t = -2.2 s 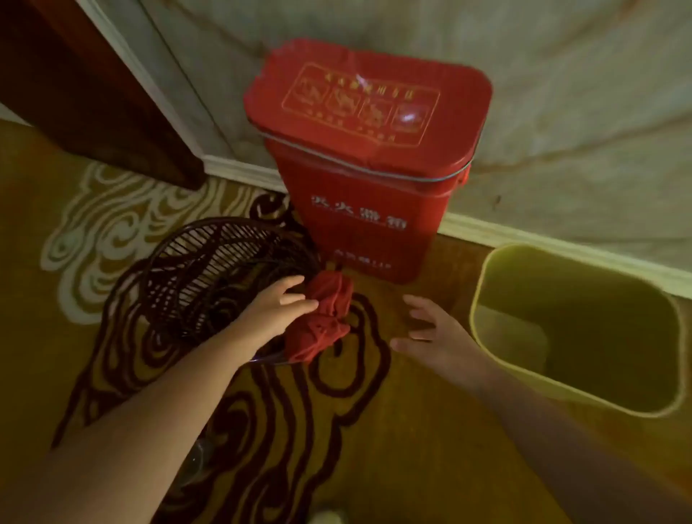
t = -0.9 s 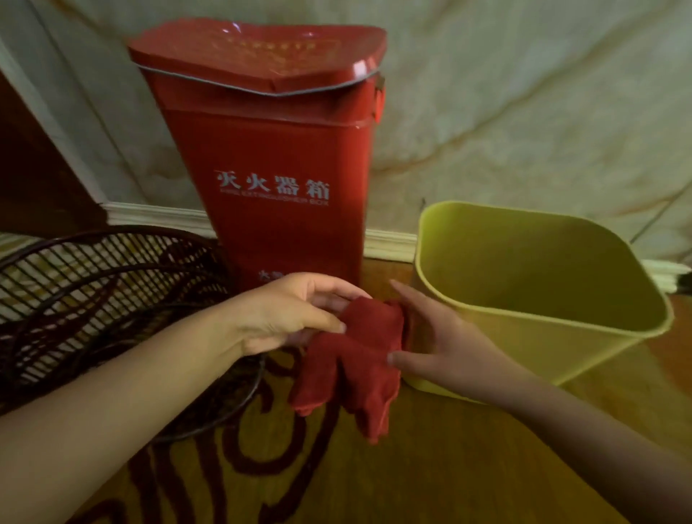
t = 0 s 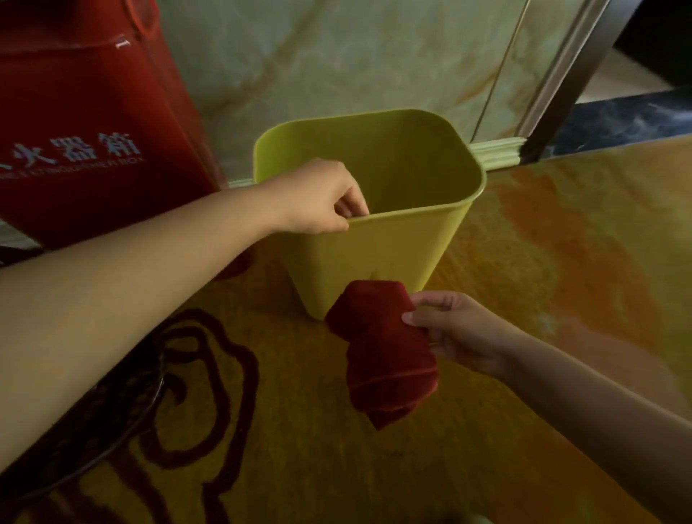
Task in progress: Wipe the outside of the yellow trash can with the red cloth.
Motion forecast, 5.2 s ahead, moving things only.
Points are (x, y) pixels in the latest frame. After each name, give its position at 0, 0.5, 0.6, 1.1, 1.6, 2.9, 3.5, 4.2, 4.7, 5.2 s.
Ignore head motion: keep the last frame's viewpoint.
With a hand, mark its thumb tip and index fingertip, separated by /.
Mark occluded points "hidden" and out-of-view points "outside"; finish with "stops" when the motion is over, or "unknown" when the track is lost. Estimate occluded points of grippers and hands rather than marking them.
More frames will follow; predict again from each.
red cloth: (384, 348) (451, 280) (466, 231) (378, 171) (419, 220) (407, 141) (457, 140) (445, 125) (465, 212) (424, 151)
yellow trash can: (368, 211) (341, 223) (335, 224) (332, 228) (331, 223) (365, 221) (392, 190) (396, 179) (385, 189) (356, 207)
left hand: (345, 223)/(373, 211) (317, 141)/(328, 127) (294, 143)/(307, 129) (262, 172)/(302, 138) (272, 154)/(300, 123) (354, 93)/(367, 101) (346, 127)/(368, 99) (375, 94)/(388, 84) (355, 165)/(386, 153) (357, 103)/(369, 112)
right hand: (400, 322)/(392, 310) (468, 245)/(466, 227) (485, 190)/(490, 171) (332, 193)/(349, 134) (395, 200)/(412, 176) (367, 110)/(380, 83) (431, 102)/(441, 75) (400, 83)/(399, 56) (478, 182)/(470, 189) (375, 161)/(386, 106)

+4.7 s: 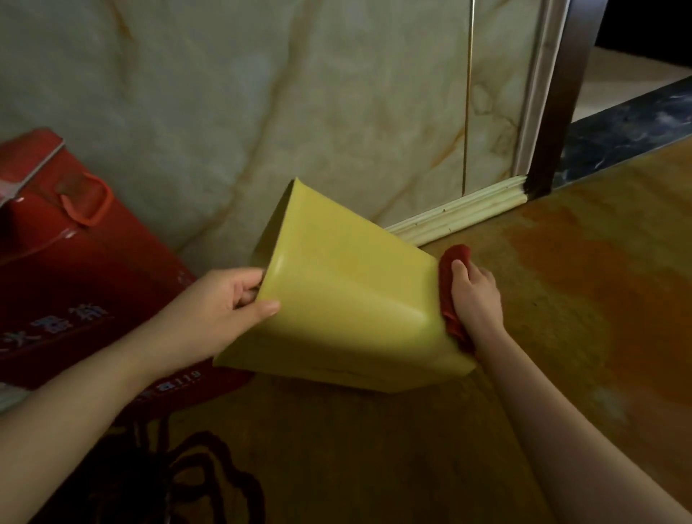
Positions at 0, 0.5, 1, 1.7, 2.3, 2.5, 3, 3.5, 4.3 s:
red cloth: (454, 294) (365, 264) (399, 324) (335, 287) (322, 284) (338, 275) (350, 268) (362, 295) (431, 309)
yellow trash can: (346, 297) (326, 316) (296, 324) (305, 305) (303, 292) (296, 326) (307, 309) (304, 309) (342, 267)
left hand: (283, 304)/(309, 289) (283, 234)/(297, 239) (260, 259)/(269, 240) (249, 246)/(266, 231) (261, 287)/(267, 256) (278, 249)/(296, 244) (309, 199)/(308, 225) (237, 288)/(243, 285) (330, 199)/(333, 193)
right hand: (459, 259)/(458, 262) (315, 284)/(318, 225) (397, 286)/(389, 276) (299, 286)/(310, 242) (284, 271)/(293, 232) (327, 260)/(330, 234) (334, 250)/(351, 211) (361, 257)/(356, 234) (435, 283)/(450, 277)

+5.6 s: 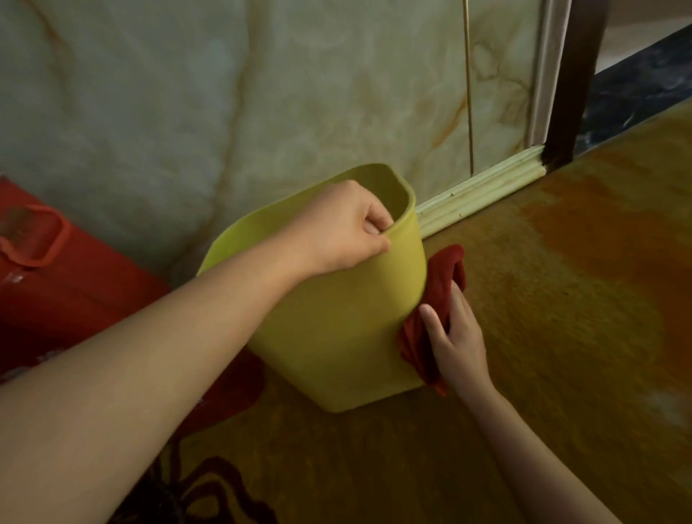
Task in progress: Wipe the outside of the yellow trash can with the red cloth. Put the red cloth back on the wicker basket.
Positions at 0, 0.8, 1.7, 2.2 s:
red cloth: (432, 316) (413, 469) outside outside
yellow trash can: (330, 290) (325, 309) stops
left hand: (388, 244)/(393, 241) (252, 430)/(277, 412) outside/(247, 486) outside
right hand: (421, 299)/(442, 266) (408, 441)/(423, 397) (286, 508)/(266, 451) (15, 510)/(0, 446)

